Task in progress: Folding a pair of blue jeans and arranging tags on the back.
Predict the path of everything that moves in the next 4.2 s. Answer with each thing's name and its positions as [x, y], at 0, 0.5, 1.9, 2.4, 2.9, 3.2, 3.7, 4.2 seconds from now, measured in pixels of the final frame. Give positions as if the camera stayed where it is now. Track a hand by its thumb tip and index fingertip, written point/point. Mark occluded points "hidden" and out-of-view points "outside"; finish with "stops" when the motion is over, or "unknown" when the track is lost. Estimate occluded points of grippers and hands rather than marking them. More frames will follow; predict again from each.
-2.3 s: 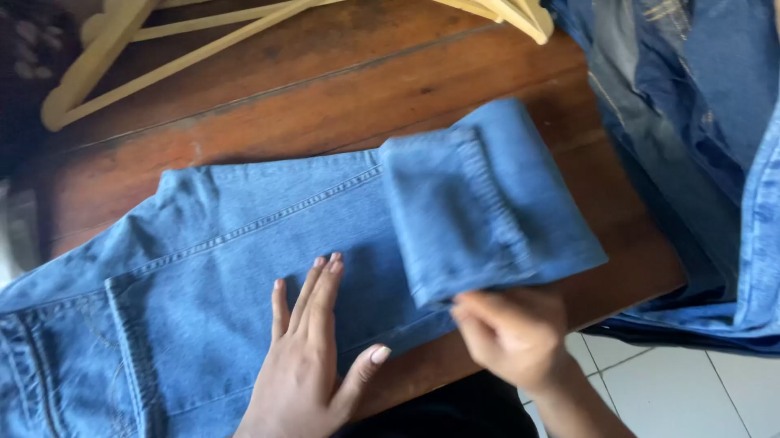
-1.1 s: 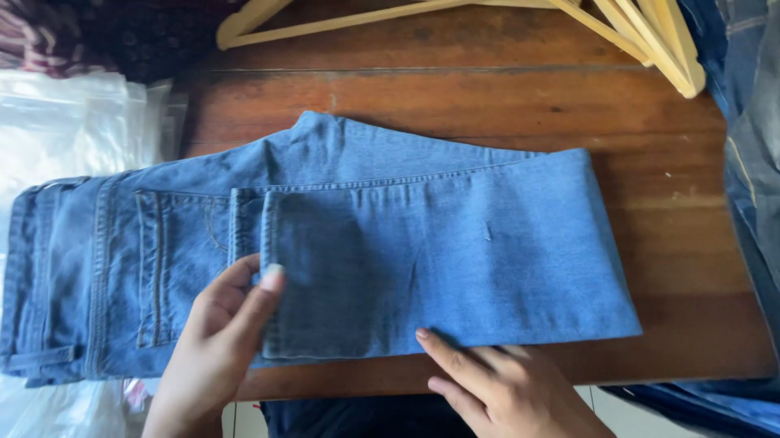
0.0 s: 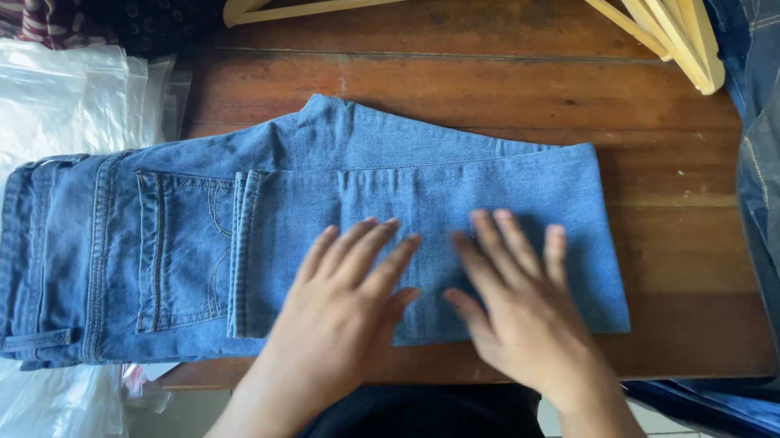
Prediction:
left hand: [411, 295]/[413, 234] [379, 272]/[343, 208] [391, 252]/[378, 184] [443, 305]/[434, 236] [445, 308]/[431, 242] [411, 296]/[384, 223] [349, 276]/[294, 216] [293, 294]/[253, 243]
right hand: [451, 295]/[455, 237] [495, 276]/[501, 219] [539, 193]/[548, 144] [444, 314]/[450, 241] [592, 288]/[581, 228] [581, 276]/[587, 237] [432, 303]/[403, 261] [326, 316]/[286, 304]

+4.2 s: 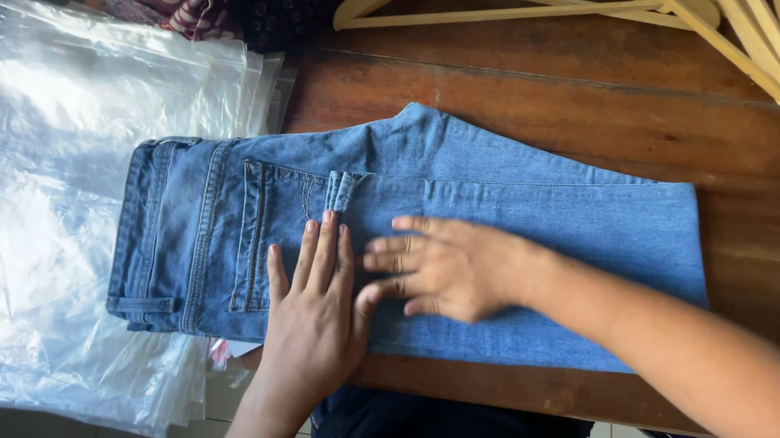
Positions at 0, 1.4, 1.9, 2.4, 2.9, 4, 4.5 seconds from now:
left hand: [374, 288]/[342, 235] [478, 306]/[455, 231] [486, 306]/[473, 238] [483, 303]/[468, 235] [478, 304]/[456, 231] [489, 306]/[465, 231] [488, 304]/[466, 232]
right hand: [402, 314]/[363, 296] [520, 315]/[518, 237] [603, 322]/[600, 254] [578, 295]/[599, 230] [513, 270]/[513, 211] [537, 336]/[538, 264] [672, 314]/[696, 275]

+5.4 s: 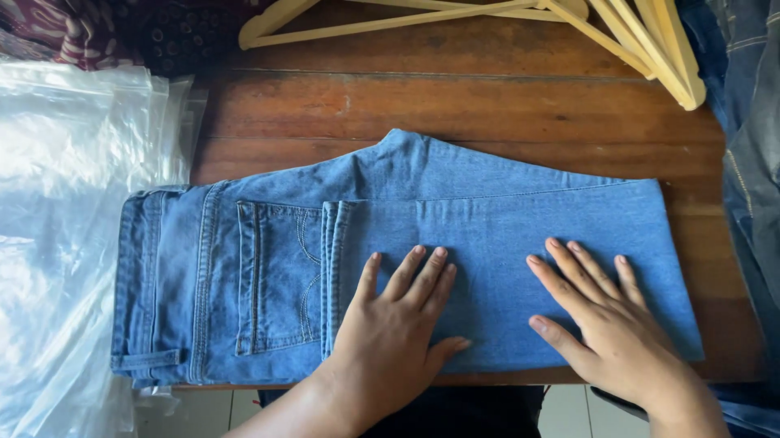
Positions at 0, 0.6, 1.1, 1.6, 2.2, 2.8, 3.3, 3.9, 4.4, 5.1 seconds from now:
left hand: [466, 340]/[446, 266] [387, 161]/[385, 131] [386, 184]/[396, 152] [409, 176]/[390, 182] [409, 203]/[410, 186] [406, 187]/[419, 177] [411, 220]/[416, 181] [450, 225]/[428, 160] [449, 229]/[430, 168] [402, 179]/[402, 168]
right hand: [537, 322]/[531, 265] [449, 268]/[462, 218] [463, 173]/[454, 151] [448, 183]/[456, 170] [445, 204]/[453, 182] [438, 203]/[445, 160] [439, 213]/[422, 200] [496, 275]/[513, 214] [597, 261]/[639, 242] [371, 342]/[355, 314]

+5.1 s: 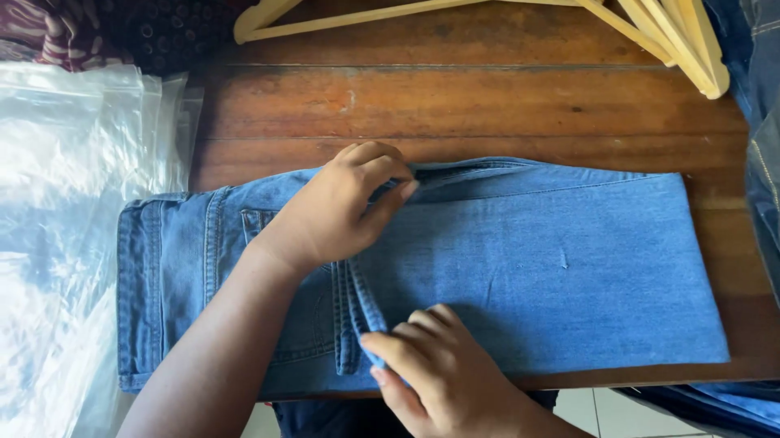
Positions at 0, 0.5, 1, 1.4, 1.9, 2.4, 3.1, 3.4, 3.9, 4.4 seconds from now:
left hand: [408, 193]/[409, 181] [426, 192]/[421, 180] [468, 291]/[461, 219] [460, 286]/[473, 216] [456, 277]/[470, 214] [449, 274]/[462, 208] [438, 243]/[450, 183] [401, 245]/[375, 199] [418, 236]/[409, 188] [438, 328]/[482, 260]
right hand: [378, 368]/[361, 340] [498, 356]/[515, 341] [530, 344]/[524, 330] [435, 389]/[436, 326] [449, 431]/[443, 365] [424, 308]/[459, 226] [451, 366]/[473, 284] [436, 383]/[451, 298] [433, 391]/[449, 301] [468, 390]/[545, 302]

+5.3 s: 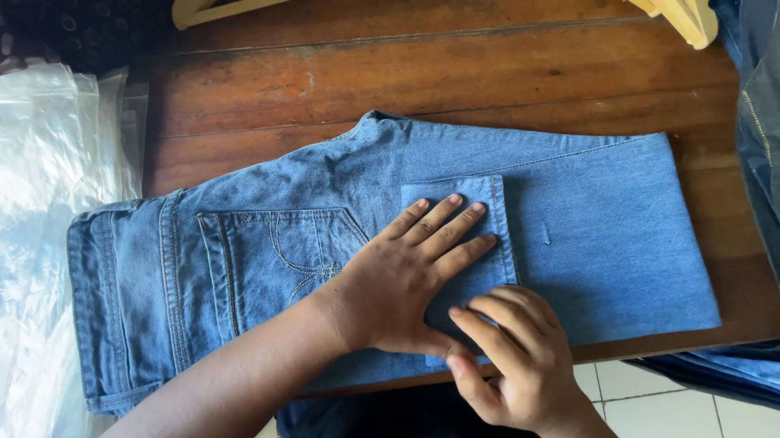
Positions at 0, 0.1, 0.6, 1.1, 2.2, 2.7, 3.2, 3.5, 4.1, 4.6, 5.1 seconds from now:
light blue jeans: [384, 262] [385, 261] [384, 259] [385, 259] [387, 272] [389, 272] [391, 274] [392, 273] [391, 278] [402, 271] [408, 267]
left hand: [463, 364]/[489, 237] [451, 382]/[489, 237] [447, 258]/[452, 190] [449, 260]/[452, 190] [377, 186]/[399, 161] [410, 175]/[396, 168] [422, 237]/[424, 165] [423, 246]/[428, 190] [420, 247]/[423, 189] [417, 243]/[420, 186] [429, 247]/[416, 187]
right hand: [450, 354]/[453, 315] [442, 379]/[441, 309] [429, 369]/[419, 324] [437, 383]/[425, 341] [440, 394]/[430, 345] [452, 193]/[452, 131] [465, 193]/[456, 167] [473, 202]/[463, 152] [667, 294]/[713, 299] [661, 340]/[683, 340] [678, 336]/[768, 279]

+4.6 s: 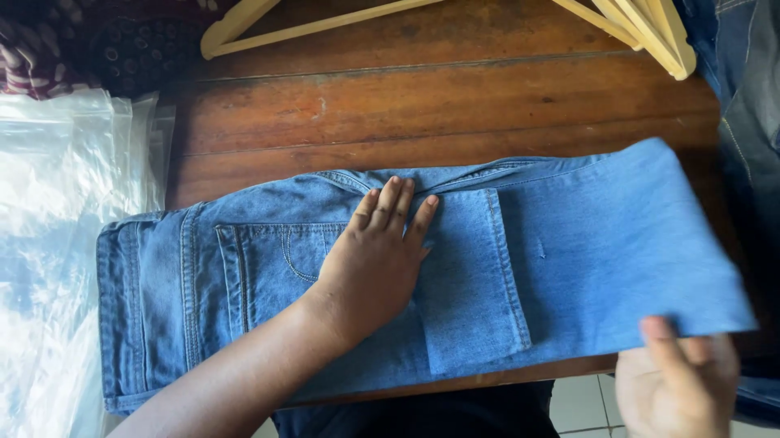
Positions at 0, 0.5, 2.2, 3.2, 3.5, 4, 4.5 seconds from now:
light blue jeans: [408, 277] [414, 273] [225, 301] [320, 276] [403, 256] [419, 229] [426, 232]
right hand: [660, 349]/[680, 348] [673, 341]/[763, 290] outside/[109, 383] [393, 189]/[443, 209] [498, 227]/[526, 262] [525, 228]/[527, 257] [540, 270]/[552, 255]

